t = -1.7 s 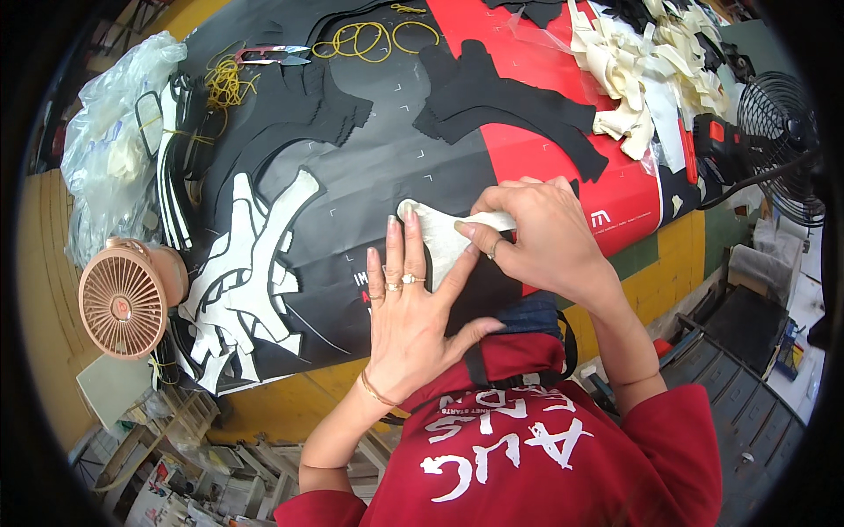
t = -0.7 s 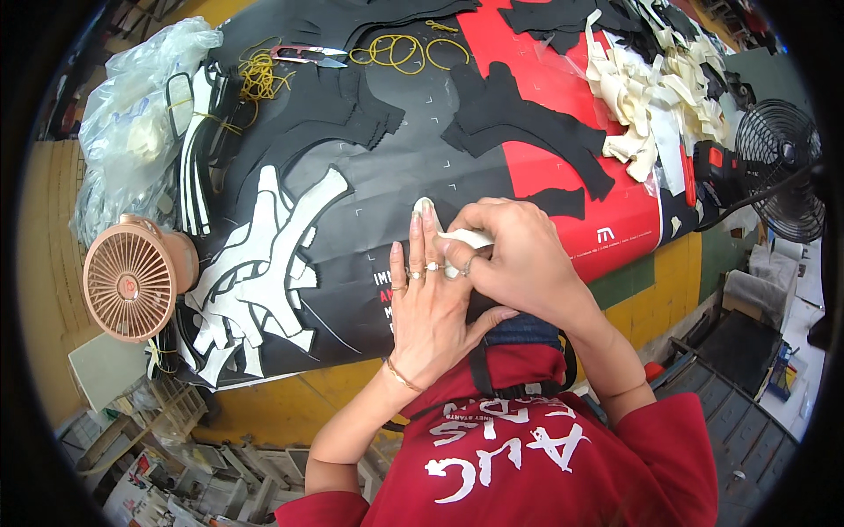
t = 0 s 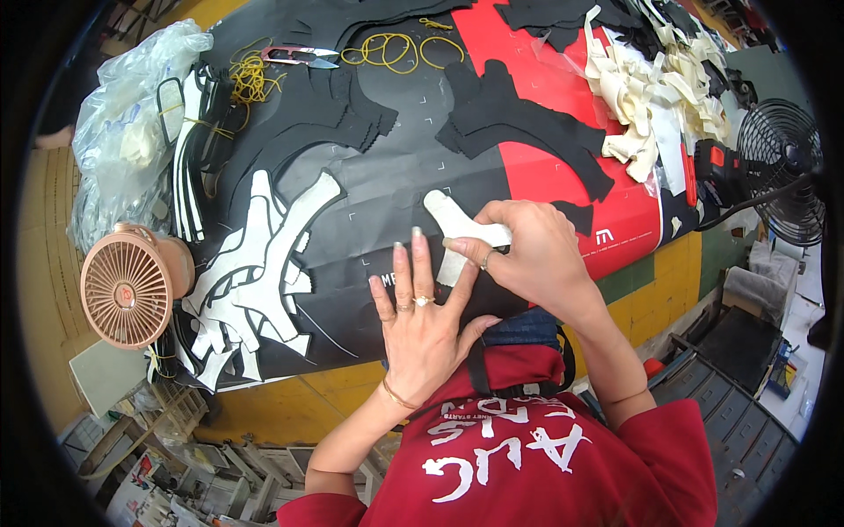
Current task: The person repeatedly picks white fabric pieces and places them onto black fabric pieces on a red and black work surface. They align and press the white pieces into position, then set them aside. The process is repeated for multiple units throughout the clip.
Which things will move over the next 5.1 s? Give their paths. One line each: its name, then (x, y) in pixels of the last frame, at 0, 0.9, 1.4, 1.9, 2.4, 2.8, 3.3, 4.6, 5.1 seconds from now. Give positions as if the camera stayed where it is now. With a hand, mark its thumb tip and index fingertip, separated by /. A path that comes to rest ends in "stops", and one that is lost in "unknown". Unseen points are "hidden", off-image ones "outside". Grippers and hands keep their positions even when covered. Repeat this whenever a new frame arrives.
white Y-shaped fabric piece: (464, 231) (468, 221) (473, 227) (475, 226) (469, 232) (467, 236) (581, 289) (457, 247) (455, 246)
left hand: (493, 318)/(468, 257) (455, 283)/(436, 278) (461, 288)/(447, 281) (459, 285)/(443, 282) (437, 241)/(427, 228) (436, 235)/(431, 227) (424, 223)/(409, 202) (453, 302)/(452, 277) (453, 300)/(452, 271)
right hand: (460, 242)/(479, 229) (463, 226)/(477, 231) (447, 253)/(486, 243) (452, 245)/(479, 241) (451, 260)/(470, 232) (460, 256)/(475, 240) (555, 315)/(553, 285) (469, 248)/(462, 241) (468, 251)/(462, 239)

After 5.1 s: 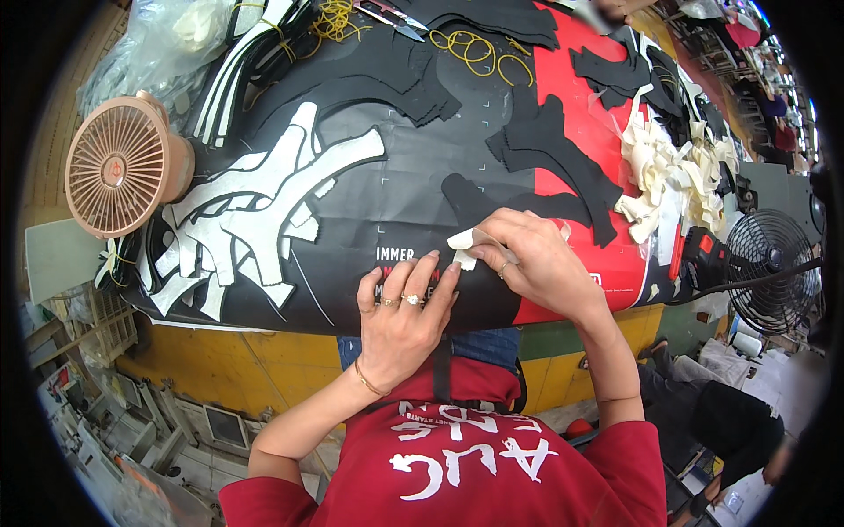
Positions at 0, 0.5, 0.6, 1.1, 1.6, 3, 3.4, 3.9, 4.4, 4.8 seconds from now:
white Y-shaped fabric piece: (466, 245) (484, 230) (485, 232) (478, 226) (483, 221) (484, 218) (479, 228) (475, 229) (406, 253) (408, 254)
black Y-shaped fabric piece: (483, 207) (483, 207) (483, 207) (483, 207) (483, 207) (458, 182) (493, 235) (492, 235) (434, 239) (433, 240)
left hand: (441, 297)/(453, 268) (438, 296)/(450, 267) (437, 296)/(450, 267) (433, 300)/(448, 270) (445, 245)/(472, 211) (480, 264)/(483, 196) (453, 310)/(461, 224) (452, 316)/(460, 232) (489, 314)/(474, 229) (488, 313)/(472, 231)
right hand: (477, 253)/(474, 240) (474, 246)/(487, 237) (475, 244)/(488, 240) (472, 230)/(490, 226) (469, 234)/(504, 218) (467, 236)/(497, 217) (515, 226)/(534, 230) (514, 219)/(533, 221) (494, 250)/(515, 247) (528, 249)/(533, 255)

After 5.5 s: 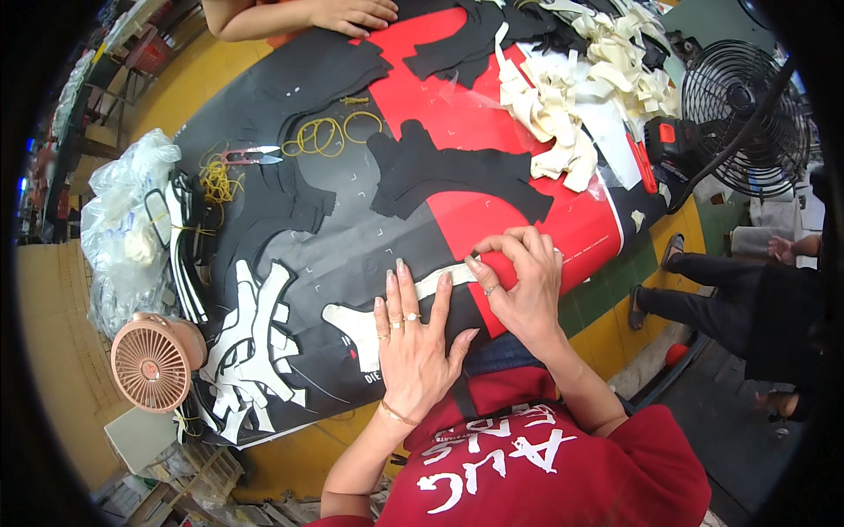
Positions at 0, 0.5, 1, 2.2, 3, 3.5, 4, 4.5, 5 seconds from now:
white Y-shaped fabric piece: (372, 321) (370, 315) (385, 316) (387, 320) (306, 369) (245, 347) (254, 343) stops
black Y-shaped fabric piece: (372, 310) (370, 302) (385, 307) (387, 310) (372, 337) (250, 356) hidden hidden hidden
black Y-shaped fabric piece: hidden hidden hidden (444, 169) (428, 165) (417, 244) (440, 250) (440, 254) (441, 261)
bunch of cream fabric pieces: (551, 119) (551, 119) (551, 119) (551, 119) (551, 119) (551, 119) (551, 119) (555, 108) (588, 113)
left hand: (471, 331)/(443, 275) (466, 322)/(435, 269) (485, 329)/(471, 279) (490, 337)/(475, 281) (372, 345)/(362, 340) (311, 324)/(281, 299) (464, 317)/(443, 266) (460, 317)/(445, 271) (455, 318)/(441, 275)
right hand: (474, 263)/(483, 245) (485, 257)/(492, 246) (476, 266)/(483, 259) (479, 283)/(472, 248) (438, 179)/(447, 147) (436, 255)/(435, 228) (550, 154)/(591, 117) (567, 133)/(566, 119) (611, 140)/(597, 128)

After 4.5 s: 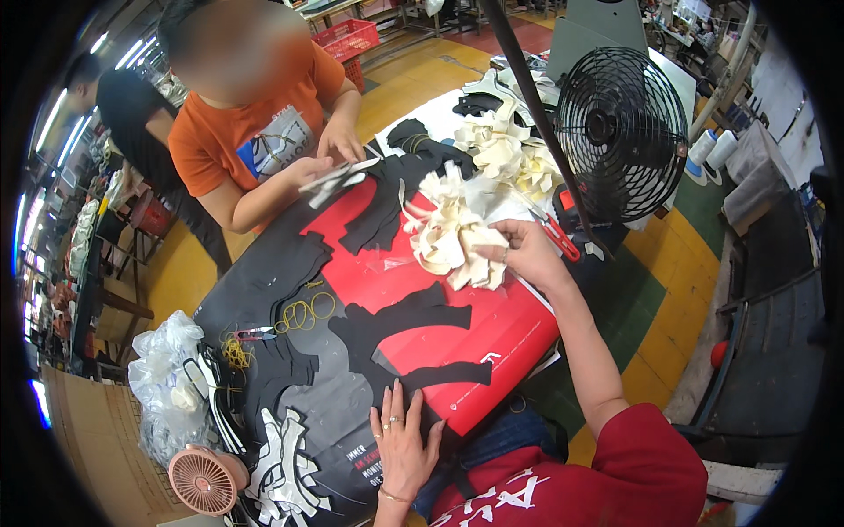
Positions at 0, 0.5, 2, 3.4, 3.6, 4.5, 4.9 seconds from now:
bunch of cream fabric pieces: (456, 237) (486, 226) (500, 238) (485, 235) (469, 226) (475, 227) (490, 224)
bunch of cream fabric pieces: (508, 155) (508, 155) (478, 82) (431, 174) (431, 174) hidden hidden
left hand: (442, 424)/(418, 392) (440, 425)/(417, 395) (449, 428)/(425, 400) (447, 262)/(446, 245) (440, 256)/(437, 238) (468, 262)/(463, 248) (472, 230)/(466, 212)
right hand: (479, 250)/(481, 234) (520, 234)/(511, 227) (504, 86)/(506, 81) (520, 250)/(530, 231) (476, 281)/(478, 248) (495, 242)/(467, 216) (504, 249)/(484, 229)

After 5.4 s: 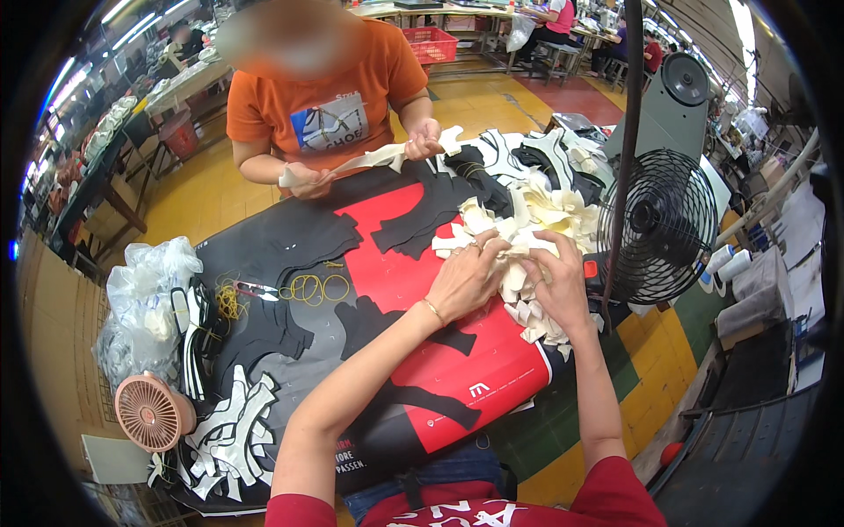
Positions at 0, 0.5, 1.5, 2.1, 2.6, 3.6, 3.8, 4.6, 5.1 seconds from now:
black Y-shaped fabric piece: (402, 394) (402, 394) (402, 394) (401, 413) (410, 430) stops
white Y-shaped fabric piece: hidden hidden (651, 321) (447, 356) (461, 325) (450, 318) stops
white Y-shaped fabric piece: hidden hidden (655, 323) (449, 359) (464, 326) (453, 319) stops
cream Y-shaped fabric piece: hidden hidden hidden (446, 355) (447, 317) stops
bunch of cream fabric pieces: (514, 261) (525, 267) (515, 273) (515, 273) (527, 247) stops
stack of black fabric pieces: (374, 325) (374, 325) (365, 334) (349, 368) (341, 379) (334, 374) stops
left hand: (499, 272)/(502, 245) (495, 267)/(511, 241) (460, 343)/(453, 298) (399, 418)/(379, 373) (395, 434)/(370, 384) (427, 338)/(426, 335) (431, 335)/(430, 332) stops
right hand: (526, 267)/(527, 254) (531, 307)/(532, 295) (673, 344)/(674, 324) (434, 403)/(432, 371) (489, 289)/(487, 264) (441, 344)/(443, 337) stops

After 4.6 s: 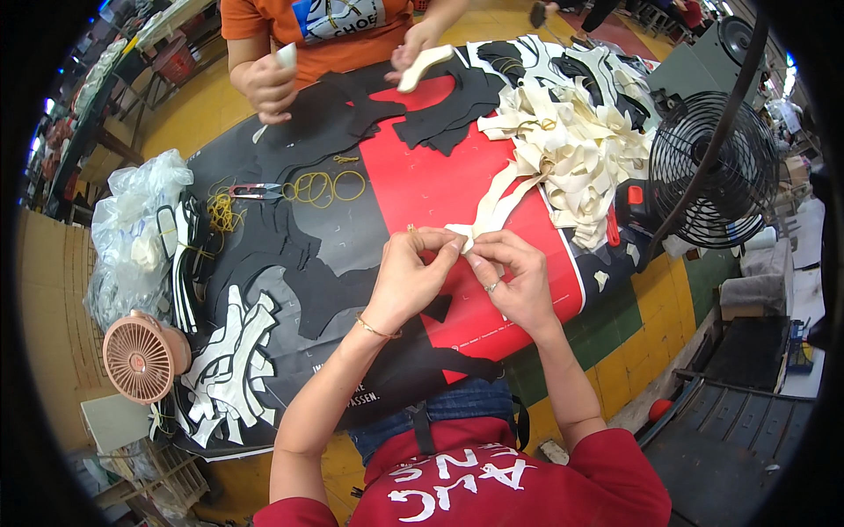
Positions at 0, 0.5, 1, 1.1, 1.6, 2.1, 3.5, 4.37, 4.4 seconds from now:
white Y-shaped fabric piece: (483, 227) (484, 224) (486, 223) (487, 221) (407, 183) (396, 286) (398, 362) (413, 332) (407, 334)
white Y-shaped fabric piece: (485, 228) (486, 225) (488, 224) (489, 223) (578, 204) hidden hidden hidden hidden
stack of black fabric pieces: (347, 289) (347, 289) (347, 289) (347, 289) (347, 289) (347, 289) (403, 198) (416, 192) (416, 192)
left hand: (455, 245)/(459, 241) (455, 251)/(461, 242) (462, 251)/(464, 241) (462, 249)/(460, 238) (353, 169)/(370, 173) (327, 244)/(353, 248) (358, 355)/(363, 353) (356, 378)/(344, 353) (359, 381)/(346, 356)
right hand: (473, 258)/(471, 249) (474, 257)/(470, 248) (476, 254)/(476, 248) (476, 255)/(476, 248) (618, 216)/(603, 202) (457, 320)/(449, 293) (438, 221)/(430, 181) (396, 346)/(405, 339) (388, 344)/(397, 337)

